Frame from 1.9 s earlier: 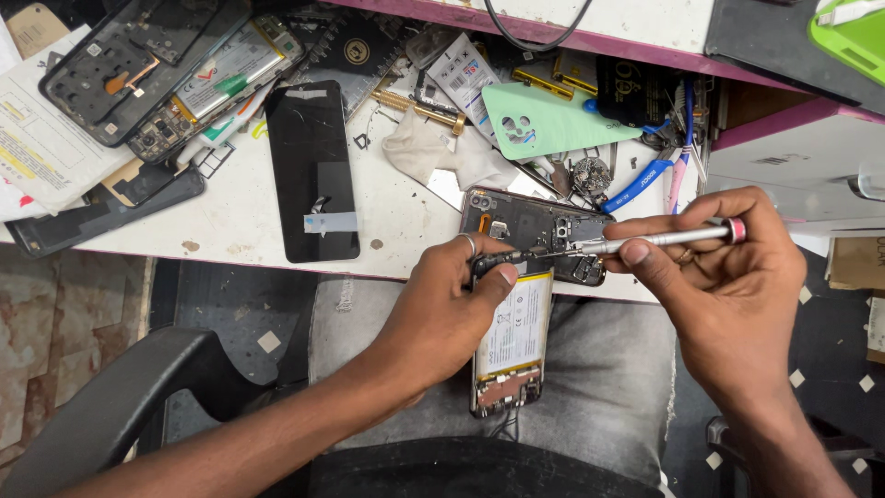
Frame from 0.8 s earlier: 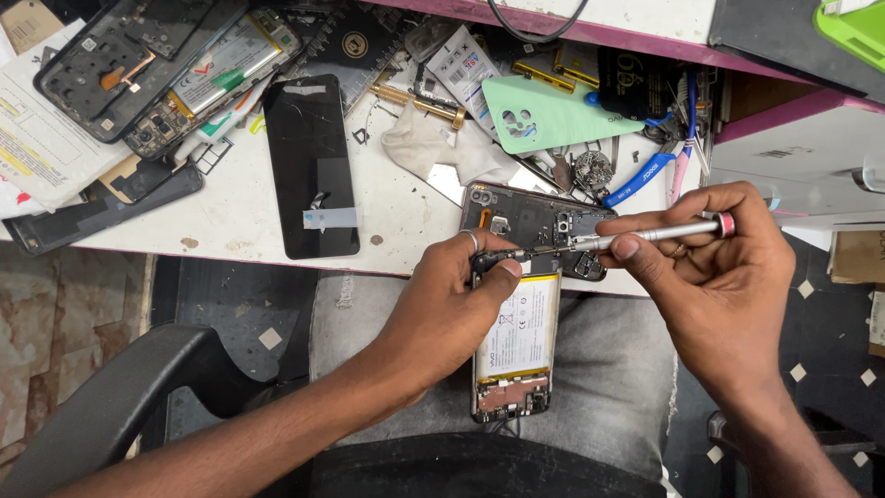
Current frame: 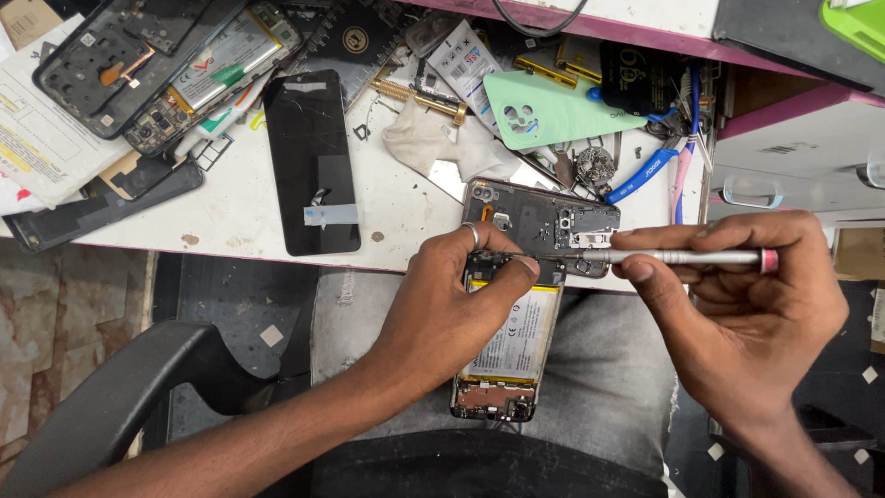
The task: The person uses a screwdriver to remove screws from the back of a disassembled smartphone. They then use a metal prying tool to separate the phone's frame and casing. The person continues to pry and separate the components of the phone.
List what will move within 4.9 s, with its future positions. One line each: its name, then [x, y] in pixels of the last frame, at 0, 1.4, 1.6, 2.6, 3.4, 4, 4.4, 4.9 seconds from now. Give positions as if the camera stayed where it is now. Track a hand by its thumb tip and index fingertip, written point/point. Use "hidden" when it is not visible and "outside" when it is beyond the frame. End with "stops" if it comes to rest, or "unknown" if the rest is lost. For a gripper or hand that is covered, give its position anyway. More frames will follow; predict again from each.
opened smartphone with exposed white battery: [509, 336] [513, 344] [512, 348] [512, 351] [553, 312] [488, 291] [488, 300] [510, 304]
silver screwdriver with red cap: [664, 257] [640, 301] [648, 291] [644, 300] [776, 279] [633, 234] [630, 236] [653, 240]
left hand: [532, 271]/[527, 279] [534, 285]/[530, 287] [535, 283]/[528, 283] [536, 295]/[531, 291] [567, 294]/[569, 285] [474, 207]/[479, 212] [482, 218]/[488, 234] [489, 216]/[505, 239]
right hand: [648, 249]/[710, 235] [602, 317]/[654, 296] [600, 321]/[647, 297] [611, 320]/[642, 294] [792, 269]/[781, 271] [604, 235]/[624, 224] [602, 236]/[624, 221] [663, 232]/[695, 221]

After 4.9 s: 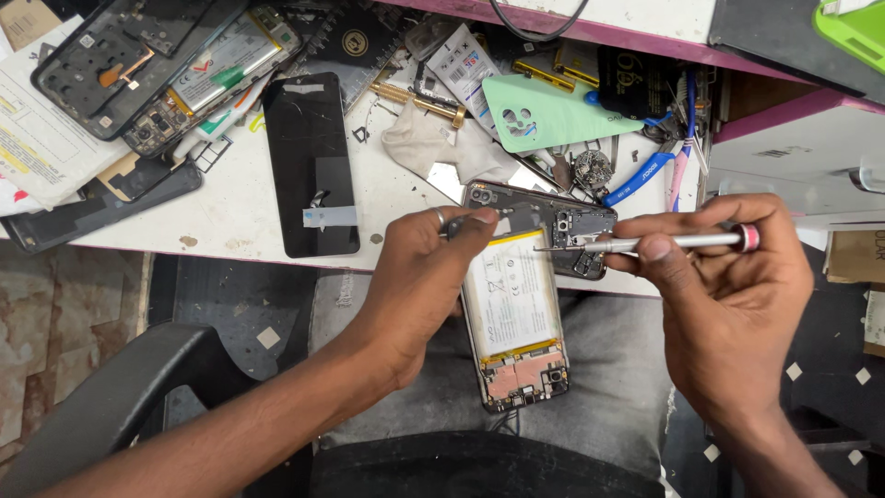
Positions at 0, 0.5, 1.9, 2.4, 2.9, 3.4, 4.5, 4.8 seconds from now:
opened smartphone with exposed white battery: [510, 306] [533, 316] [533, 334] [530, 346] [534, 345] [536, 350] [549, 350] [548, 354]
silver screwdriver with red cap: [653, 243] [639, 249] [632, 302] [633, 315] [643, 293] [651, 300] [672, 314] [668, 319]
left hand: [490, 219]/[505, 242] [517, 231]/[539, 255] [526, 253]/[545, 278] [531, 264]/[548, 296] [517, 248]/[537, 305] [522, 254]/[540, 312] [547, 293]/[567, 280] [547, 295]/[564, 283]
right hand: [662, 235]/[694, 225] [645, 245]/[675, 225] [589, 300]/[653, 274] [599, 312]/[640, 273] [603, 311]/[650, 260] [599, 300]/[667, 256] [644, 307]/[727, 290] [622, 315]/[697, 299]

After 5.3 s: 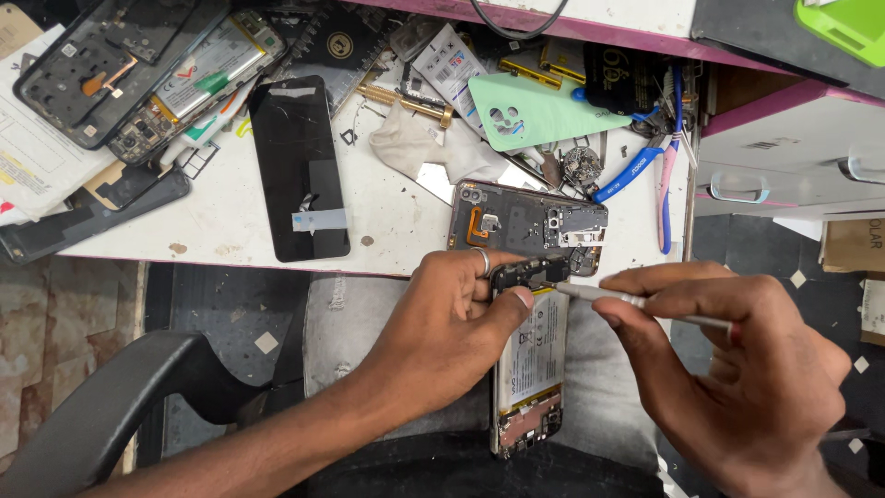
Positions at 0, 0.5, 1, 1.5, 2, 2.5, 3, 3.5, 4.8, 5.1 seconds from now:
opened smartphone with exposed white battery: [530, 354] [527, 358] [530, 366] [547, 361] [570, 385] [562, 392] [558, 392] [534, 374] [591, 376] [592, 375]
silver screwdriver with red cap: [643, 304] [633, 311] [628, 318] [750, 365] [675, 373] [669, 393] [660, 391] [635, 374] [671, 397] [668, 393]
left hand: [530, 297]/[544, 281] [528, 297]/[549, 283] [528, 310]/[546, 291] [543, 309]/[560, 285] [558, 331]/[578, 301] [556, 332]/[576, 313] [564, 338]/[578, 308] [559, 329]/[567, 322] [618, 408]/[612, 386] [616, 404]/[606, 383]
right hand: [607, 305]/[664, 292] [586, 317]/[637, 296] [581, 320]/[646, 315] [836, 253]/[817, 226] [622, 374]/[633, 346] [606, 360]/[623, 352] [604, 355]/[609, 354] [581, 354]/[591, 357] [605, 374]/[642, 366] [607, 372]/[640, 361]

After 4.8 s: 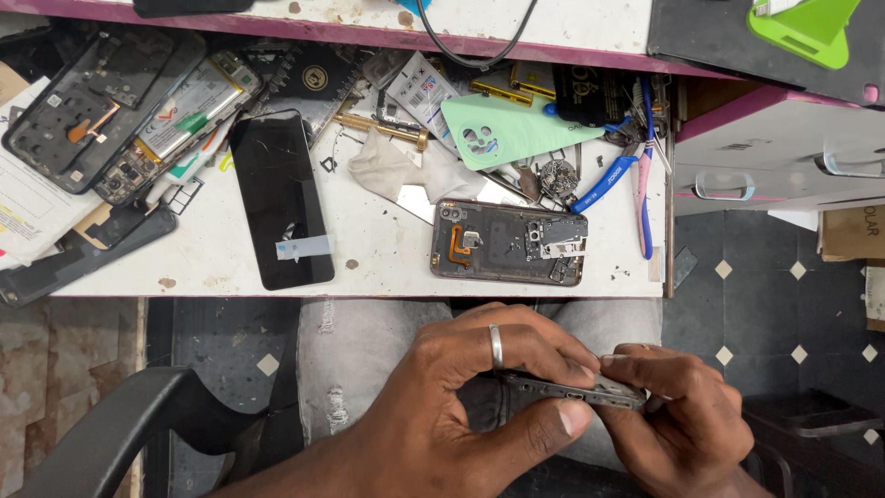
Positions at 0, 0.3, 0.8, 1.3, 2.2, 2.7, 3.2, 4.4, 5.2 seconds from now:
opened smartphone with exposed white battery: [570, 387] [571, 386] [562, 391] [558, 392] [554, 396] [555, 396] [557, 404] [564, 389] [557, 462]
silver screwdriver with red cap: [655, 403] [653, 398] [649, 407] hidden hidden hidden hidden [652, 397] [653, 315]
left hand: [580, 422]/[579, 399] [579, 418]/[573, 396] [554, 426]/[558, 412] [540, 424]/[552, 406] [537, 434]/[537, 413] [538, 435]/[543, 410] [554, 443]/[538, 429] [560, 416]/[574, 383] [598, 489]/[609, 447]
right hand: [590, 383]/[626, 373] [593, 380]/[624, 368] [588, 385]/[621, 373] [586, 391]/[620, 374] [584, 392]/[618, 380] [585, 396]/[619, 383] [592, 391]/[620, 383] [587, 393]/[618, 372] [630, 439]/[650, 427]

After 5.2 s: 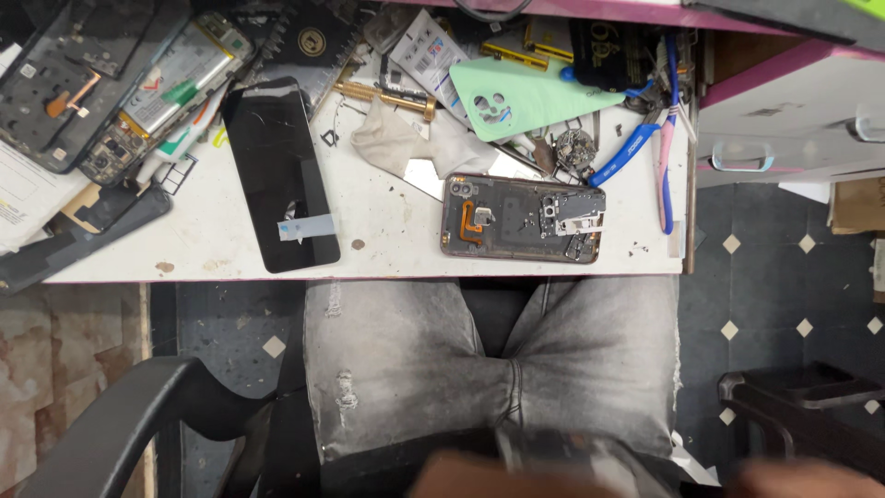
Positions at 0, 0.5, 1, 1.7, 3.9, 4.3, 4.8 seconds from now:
opened smartphone with exposed white battery: [567, 459] [478, 370] [487, 356] [506, 361] [495, 349] [532, 435] [568, 463]
silver screwdriver with red cap: [666, 292] [670, 250] [605, 227] stops
flat metal prying tool with blade: hidden hidden hidden hidden outside [826, 404] [835, 422]
left hand: [614, 491]/[621, 442] [492, 282]/[503, 285] [504, 300]/[508, 295] [531, 315]/[535, 297] [523, 365]/[513, 352] [597, 473]/[586, 424] outside/[607, 457]
right hand: [637, 424]/[657, 411] [628, 231]/[640, 198] [627, 204]/[660, 160] [595, 138]/[604, 143] [883, 273]/[870, 257] [832, 395]/[796, 389] [747, 405]/[752, 368]

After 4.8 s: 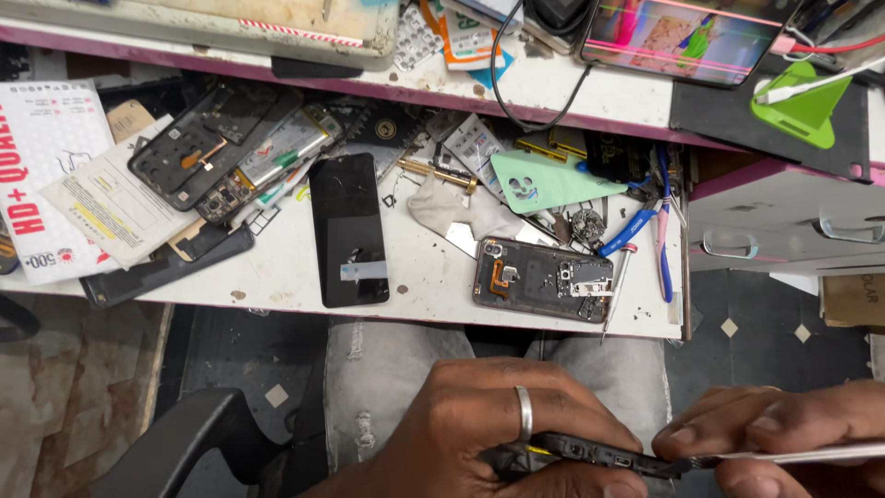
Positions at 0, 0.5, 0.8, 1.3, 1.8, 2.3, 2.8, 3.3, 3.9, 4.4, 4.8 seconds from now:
opened smartphone with exposed white battery: [592, 457] [585, 447] [586, 444] [578, 443] [576, 444] [570, 446] stops
flat metal prying tool with blade: [809, 454] [779, 378] [768, 369] [758, 354] [759, 374] [755, 405] [782, 429] [775, 439] [785, 461] stops
left hand: [626, 492]/[622, 452] [615, 478]/[605, 448] [617, 475]/[599, 436] [618, 478]/[601, 443] [613, 479]/[603, 452] [607, 476]/[606, 463] [595, 492]/[602, 485] [609, 485]/[587, 491] [613, 489]/[601, 486] [599, 493]/[602, 486] [603, 493]/[600, 481]
right hand: [738, 441]/[739, 407] [709, 411]/[732, 370] [693, 414]/[716, 370] [676, 404]/[701, 362] [688, 408]/[717, 360] [709, 417]/[724, 387] [748, 433]/[722, 405] [731, 437]/[718, 408] [732, 455]/[709, 419] [750, 440]/[725, 417] [748, 437]/[719, 411]

